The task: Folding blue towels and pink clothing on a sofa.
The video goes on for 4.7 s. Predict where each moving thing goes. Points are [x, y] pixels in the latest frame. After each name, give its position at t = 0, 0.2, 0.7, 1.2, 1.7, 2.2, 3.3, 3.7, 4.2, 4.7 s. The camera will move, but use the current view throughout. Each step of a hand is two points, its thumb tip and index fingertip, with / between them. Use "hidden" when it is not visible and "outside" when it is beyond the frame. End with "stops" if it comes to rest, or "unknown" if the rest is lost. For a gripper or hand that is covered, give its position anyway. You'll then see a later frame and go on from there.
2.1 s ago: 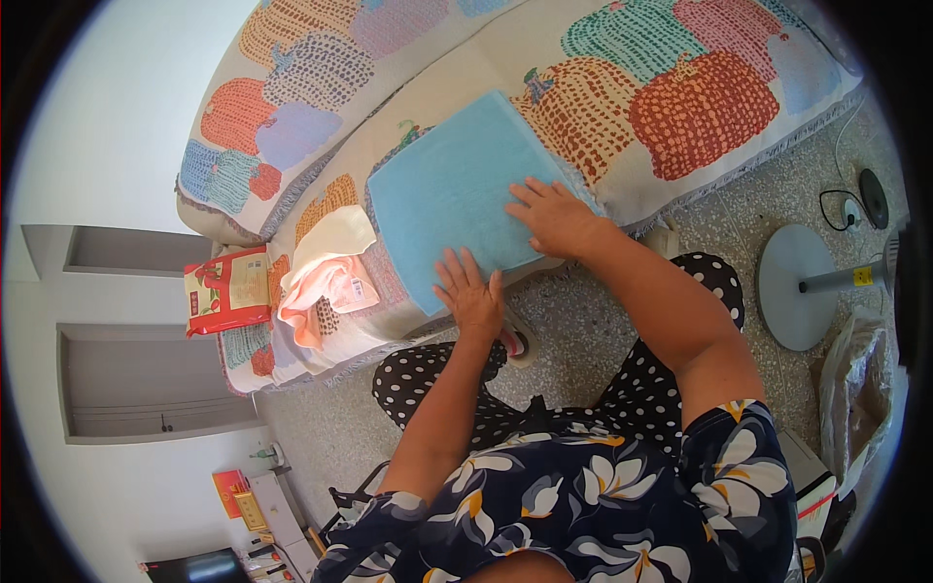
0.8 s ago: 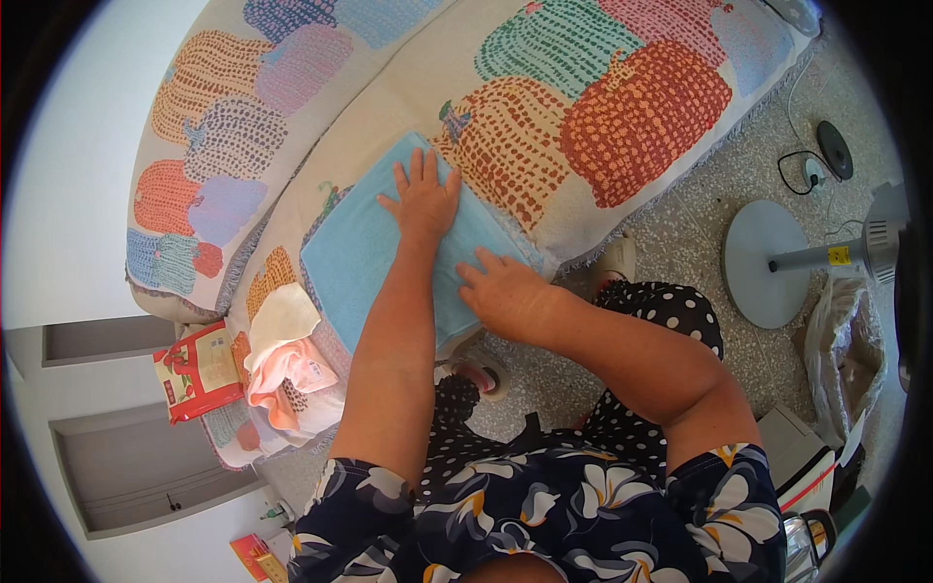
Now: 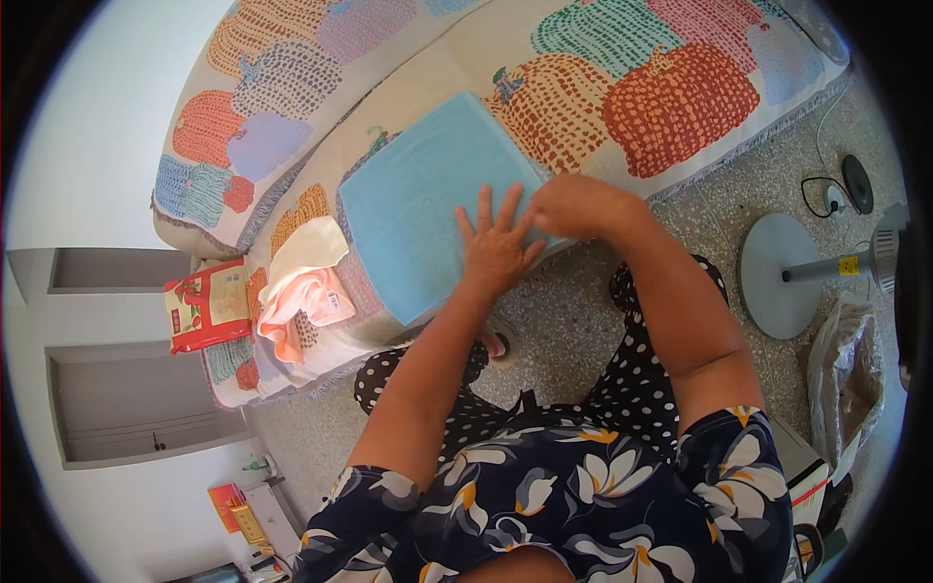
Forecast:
left hand: [539, 244]/[536, 204] [545, 261]/[545, 219] [472, 290]/[439, 263] unknown
right hand: [545, 222]/[549, 220] [559, 195]/[566, 193] [544, 210]/[549, 203] [538, 207]/[545, 195] [540, 208]/[546, 195] [549, 221]/[556, 207] [532, 246]/[532, 239] [529, 241]/[535, 229] [531, 234]/[534, 218] [532, 230]/[541, 221]

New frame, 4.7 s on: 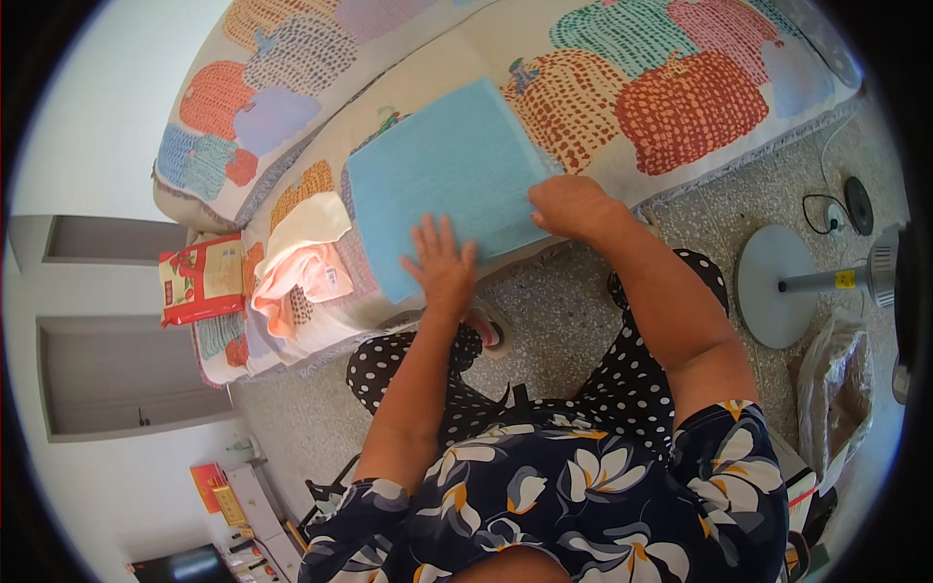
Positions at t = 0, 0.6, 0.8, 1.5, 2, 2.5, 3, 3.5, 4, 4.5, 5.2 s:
left hand: [472, 245]/[440, 219] [532, 178]/[508, 144] unknown
right hand: [540, 217]/[549, 209] [557, 203]/[561, 200] [554, 209]/[560, 202] [566, 194]/[575, 189] [572, 212]/[575, 210] [567, 224]/[583, 231] [566, 224]/[578, 231] [566, 223]/[573, 232] [574, 221]/[582, 227] [576, 212]/[592, 211] [569, 211]/[578, 214]

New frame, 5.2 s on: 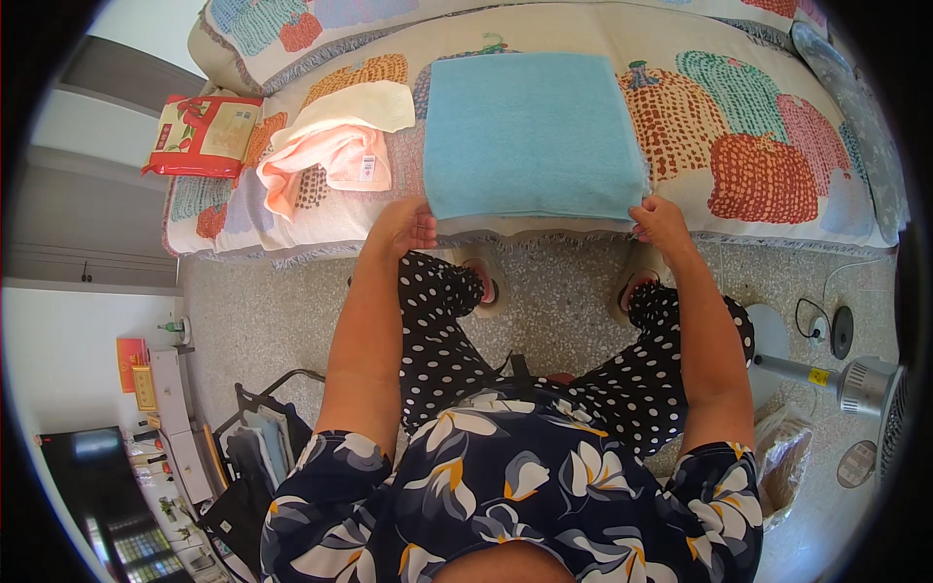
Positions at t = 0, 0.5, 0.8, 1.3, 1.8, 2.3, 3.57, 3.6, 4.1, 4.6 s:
left hand: [429, 200]/[431, 211] [429, 205]/[430, 214] [432, 205]/[431, 213] [428, 212]/[427, 216] [427, 212]/[430, 225] [445, 208]/[448, 222] [450, 203]/[444, 210] stops
right hand: [631, 207]/[634, 214] [633, 209]/[638, 218] [631, 209]/[637, 216] [631, 209]/[637, 215] [635, 208]/[641, 208] [640, 208]/[644, 208] [744, 369]/[738, 368] [736, 375]/[729, 372] [721, 376]/[715, 365] [838, 393]/[844, 369]

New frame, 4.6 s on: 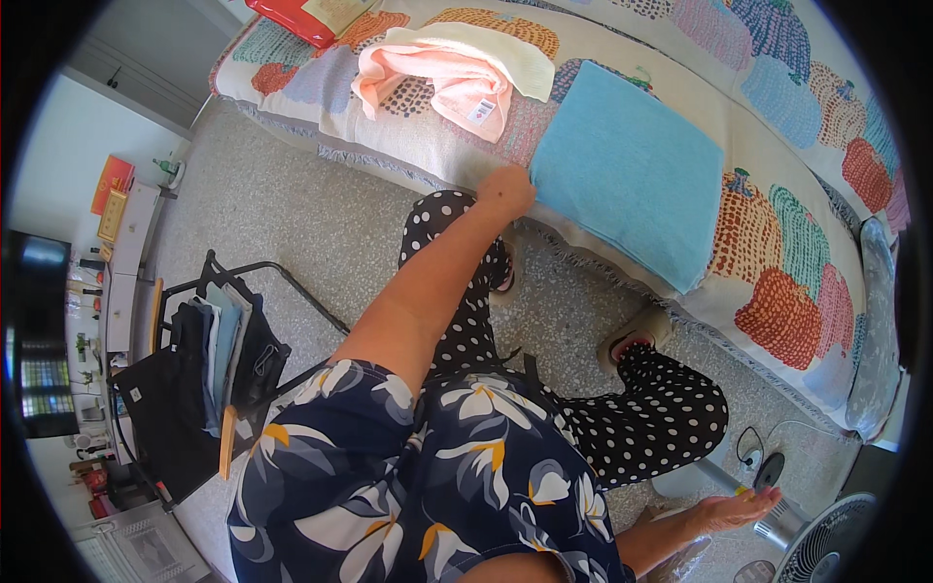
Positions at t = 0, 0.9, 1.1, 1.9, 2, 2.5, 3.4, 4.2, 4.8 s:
light blue towel: [631, 172] [623, 169] [611, 168] [636, 187] [624, 173] stops
red-handled fly swatter: hidden hidden hidden hidden hidden outside outside [667, 528] [729, 570]
left hand: [527, 188]/[516, 188] [523, 187]/[516, 186] [499, 185]/[491, 183] [511, 184]/[502, 181] stops
right hand: [770, 504]/[778, 490] [790, 508]/[810, 484] [710, 501]/[723, 496] [586, 549]/[604, 544] [611, 507]/[631, 502] [603, 555]/[607, 564] [551, 575]/[550, 580] [606, 532]/[601, 532] [666, 560]/[669, 542]

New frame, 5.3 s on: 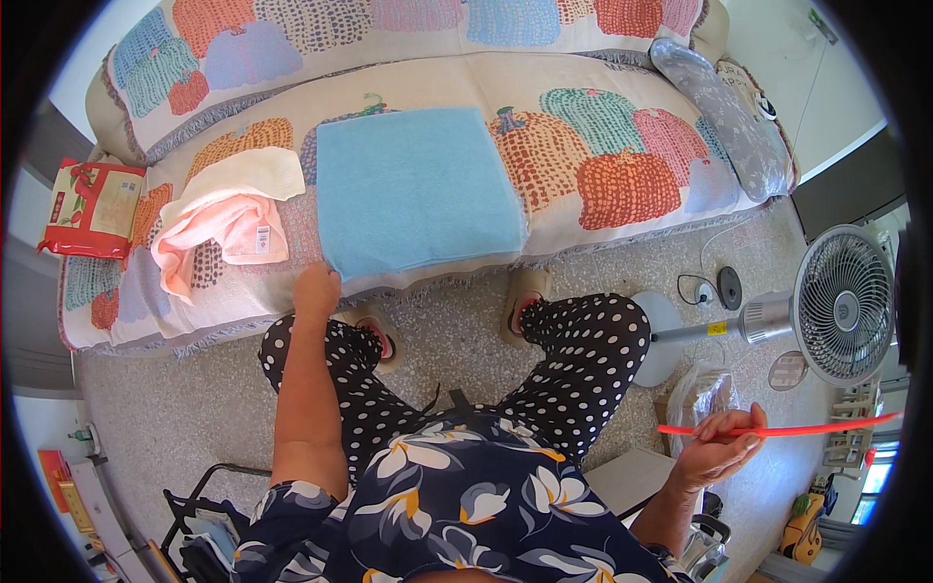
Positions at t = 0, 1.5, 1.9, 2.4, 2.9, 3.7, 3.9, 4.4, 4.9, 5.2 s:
red-handled fly swatter: [809, 430] [626, 160] [681, 117] [600, 166] [614, 154] [569, 167] stops
left hand: [331, 271]/[327, 276] [336, 274]/[328, 276] [330, 276]/[323, 279] [445, 144]/[444, 138] [467, 128]/[461, 126] [484, 156]/[483, 162] [510, 187]/[512, 194] [619, 293]/[621, 305] [651, 342]/[652, 352] [655, 346]/[652, 357]
right hand: [757, 433]/[751, 399] [665, 224]/[672, 235] [682, 179]/[666, 188] [599, 194]/[581, 201] [614, 189]/[594, 191] [590, 171]/[591, 165] [575, 202]/[568, 189] [612, 319]/[626, 299] [641, 358]/[655, 348] [644, 360]/[655, 352]

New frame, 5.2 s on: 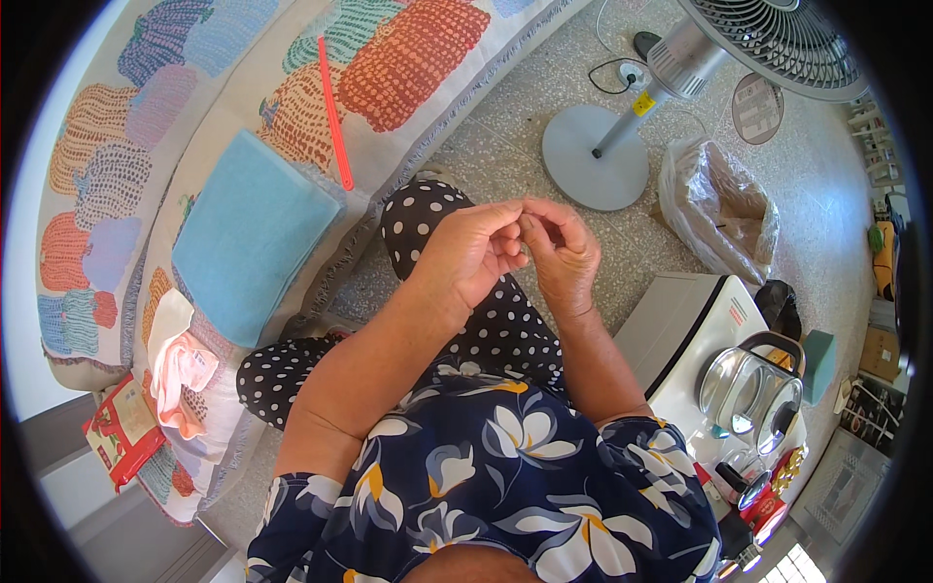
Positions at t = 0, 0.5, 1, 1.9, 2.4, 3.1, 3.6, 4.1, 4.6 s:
red-handled fly swatter: [329, 102] [329, 102] [329, 102] [329, 102] [329, 102] [329, 102] [329, 102] [330, 94] [363, 66]
left hand: [513, 200]/[515, 218] [518, 205]/[526, 220] [450, 180]/[465, 173] [431, 178]/[439, 167] [429, 180]/[438, 174] [410, 202]/[423, 209] [244, 276]/[217, 273] unknown
right hand: [525, 220]/[529, 203] [538, 216]/[539, 211] [613, 220]/[607, 221] [704, 230]/[699, 227] [697, 240]/[687, 236] [550, 270]/[532, 279] [464, 174]/[465, 172] [352, 158]/[368, 149] [426, 123]/[424, 129]

